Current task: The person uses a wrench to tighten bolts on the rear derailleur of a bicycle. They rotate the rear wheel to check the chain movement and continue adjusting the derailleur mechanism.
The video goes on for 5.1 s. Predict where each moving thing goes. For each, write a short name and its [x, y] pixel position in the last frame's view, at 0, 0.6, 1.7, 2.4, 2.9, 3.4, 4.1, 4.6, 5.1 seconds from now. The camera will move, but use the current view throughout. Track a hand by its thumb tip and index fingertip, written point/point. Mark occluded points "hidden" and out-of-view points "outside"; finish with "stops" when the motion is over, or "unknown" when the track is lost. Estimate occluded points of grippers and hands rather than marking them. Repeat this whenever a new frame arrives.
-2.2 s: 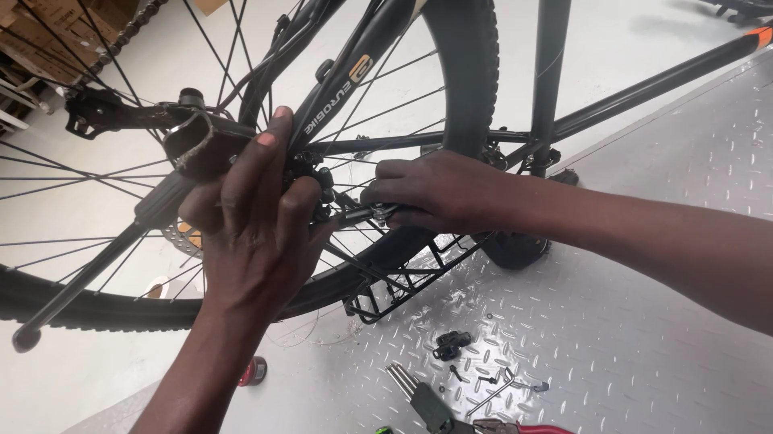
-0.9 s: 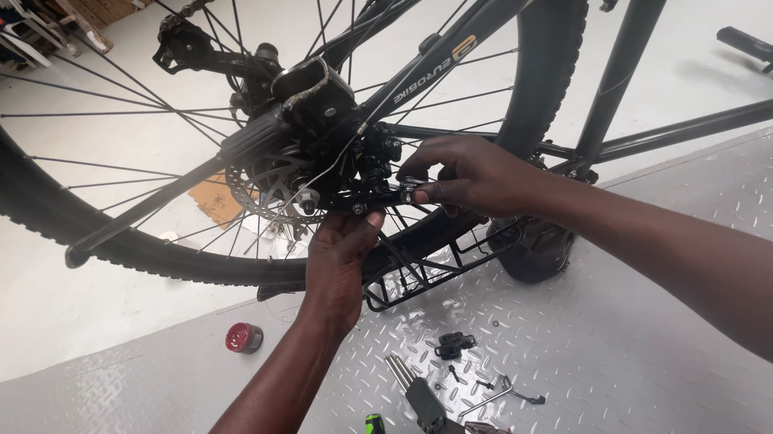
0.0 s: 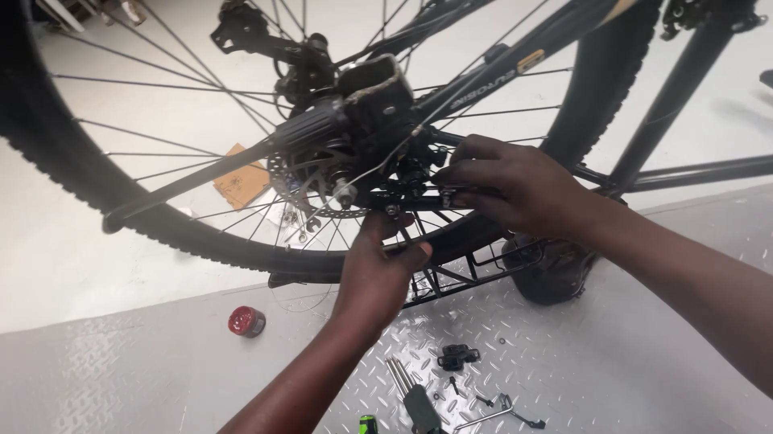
silver folding hex multi-tool: [452, 195] [453, 189] [461, 199] hidden hidden hidden [470, 228] [463, 220] [459, 224]
left hand: [435, 246]/[410, 217] [402, 239]/[407, 240] [405, 162]/[450, 141] [376, 174]/[448, 142] [397, 142]/[441, 163] [389, 159]/[436, 167] [449, 159]/[432, 171] [458, 165]/[427, 167] [390, 150]/[435, 152]
right hand: [455, 201]/[441, 188] [455, 208]/[446, 168] [458, 214]/[460, 186] outside outside unknown

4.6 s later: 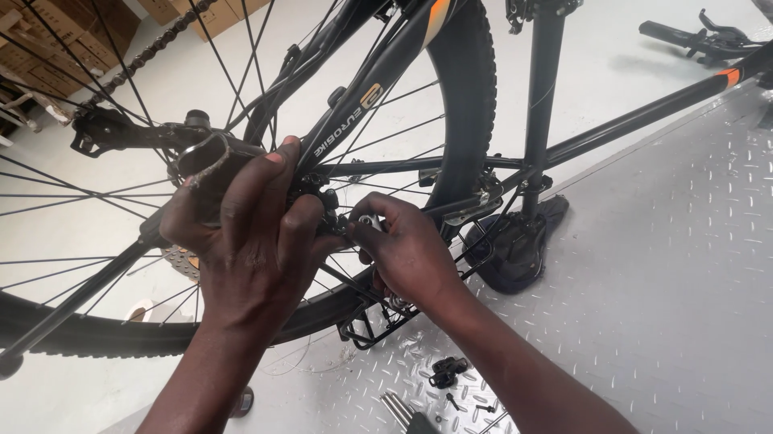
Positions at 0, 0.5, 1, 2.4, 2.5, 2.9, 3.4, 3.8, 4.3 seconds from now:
silver folding hex multi-tool: [378, 247] [374, 252] [379, 258] [391, 254] [397, 251] [421, 256] [401, 241] [402, 222] [389, 222]
left hand: [347, 201]/[309, 214] [278, 205]/[312, 199] [296, 213]/[320, 156] [366, 251]/[367, 241] [375, 245]/[375, 237] [377, 248]/[376, 237] [359, 233]/[366, 240] [359, 234]/[374, 232] [336, 242]/[355, 246]
right hand: [350, 224]/[350, 234] [347, 222]/[349, 233] [351, 222]/[352, 229] [376, 253]/[384, 230] [391, 268]/[390, 240] [409, 246]/[404, 237] [401, 266]/[388, 228] [416, 220]/[414, 210] [403, 215]/[405, 210]

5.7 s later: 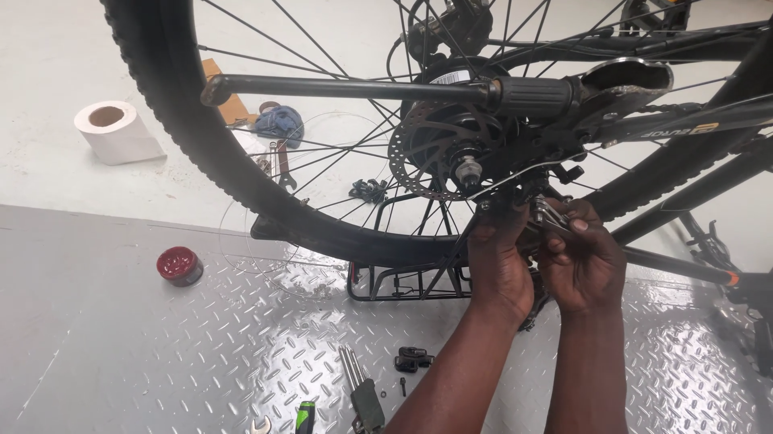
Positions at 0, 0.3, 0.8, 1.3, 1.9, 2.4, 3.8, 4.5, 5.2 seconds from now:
silver folding hex multi-tool: [553, 217] [561, 226] [562, 220] [580, 240] [575, 244] [585, 195] hidden [582, 204] [578, 243]
left hand: [533, 200]/[522, 193] [533, 201]/[524, 199] [532, 208]/[527, 213] [532, 209]/[527, 202] [532, 215]/[533, 214] [531, 209]/[531, 200] [552, 198]/[542, 196] [539, 210]/[529, 210] [535, 214]/[530, 210]
right hand: [575, 228]/[571, 218] [577, 233]/[583, 227] [584, 226]/[596, 226] [567, 216]/[567, 213] [553, 219]/[569, 217] [629, 171]/[615, 172] [555, 175]/[552, 171] [589, 198]/[599, 180] [577, 246]/[611, 241]

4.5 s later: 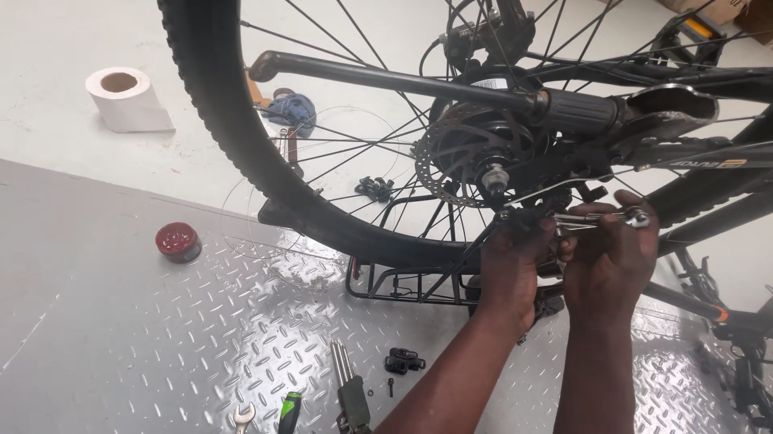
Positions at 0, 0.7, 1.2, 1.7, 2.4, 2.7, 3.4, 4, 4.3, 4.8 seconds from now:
silver folding hex multi-tool: [597, 221] [592, 256] [588, 262] [586, 263] [585, 259] [588, 259] [588, 260] [593, 254] [593, 259] [593, 251]
left hand: [554, 222]/[544, 220] [551, 224]/[545, 220] [553, 226]/[545, 225] [553, 224]/[544, 216] [551, 223]/[546, 219] [550, 223]/[542, 215] [550, 218]/[552, 215] [554, 230]/[547, 219] [553, 228]/[550, 218] [560, 251]/[565, 217]
right hand: [604, 215]/[615, 198] [591, 259]/[626, 258] [585, 266]/[616, 266] [578, 267]/[613, 263] [581, 260]/[613, 254] [581, 257]/[613, 253] [582, 256]/[611, 256] [589, 256]/[618, 250] [587, 260]/[617, 257] [589, 256]/[616, 250]

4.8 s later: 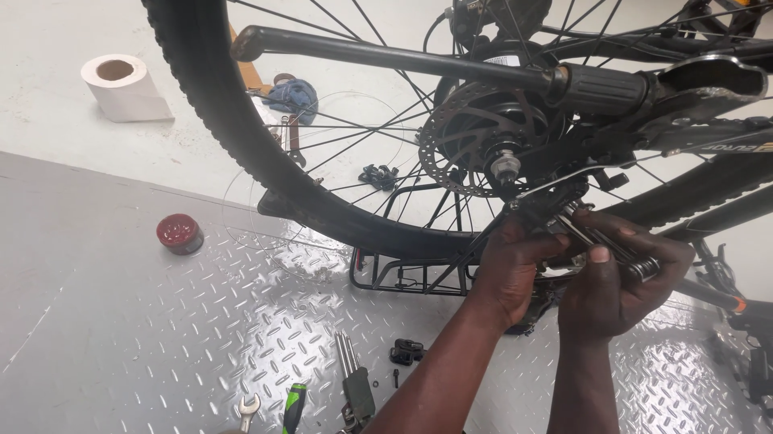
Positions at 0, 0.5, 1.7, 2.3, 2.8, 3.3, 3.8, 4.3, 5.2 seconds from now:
silver folding hex multi-tool: [608, 242] [615, 234] [619, 203] [614, 200] [612, 195] [613, 196] [613, 194] [595, 261] [438, 353]
thin steel brake cable: [560, 180] [560, 180] [560, 180] [560, 180] [560, 180] [560, 180] [560, 180] [560, 180] [571, 161]
left hand: [571, 242]/[576, 206] [576, 235]/[578, 209] [578, 239]/[582, 214] [568, 239]/[565, 227] [568, 240]/[565, 221] [566, 241]/[564, 221] [557, 243]/[549, 222] [549, 245]/[546, 216] [565, 168]/[568, 146]
right hand: [602, 248]/[632, 241] [624, 227]/[647, 219] [645, 174]/[659, 175] [644, 167]/[654, 168] [634, 163]/[645, 160] [637, 158]/[642, 158] [639, 159]/[643, 153] [585, 229]/[588, 233] [435, 358]/[430, 349]

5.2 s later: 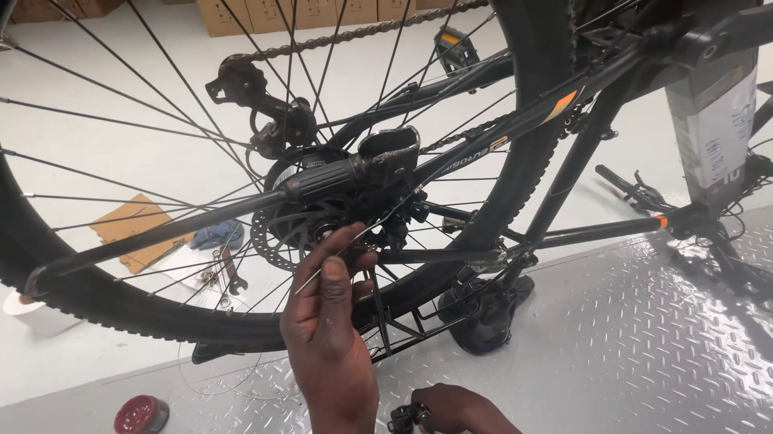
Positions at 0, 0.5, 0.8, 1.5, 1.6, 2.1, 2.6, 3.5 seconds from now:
silver folding hex multi-tool: [424, 417] [436, 403] stops
thin steel brake cable: [331, 259] [315, 273] [321, 279] [317, 278] [319, 277] [328, 243] stops
left hand: [335, 263]/[349, 233] [255, 301]/[267, 284] [265, 300]/[283, 282] [249, 306]/[274, 290] [245, 306]/[266, 291] [204, 283]/[216, 261] [417, 199]/[401, 138] [344, 207]/[345, 173]
right hand: [425, 423]/[420, 415] [409, 308]/[397, 299] [405, 287]/[399, 291] [444, 258]/[434, 260] [451, 258]/[440, 259] [476, 232]/[464, 234] [501, 128]/[493, 113] [469, 146]/[453, 141]

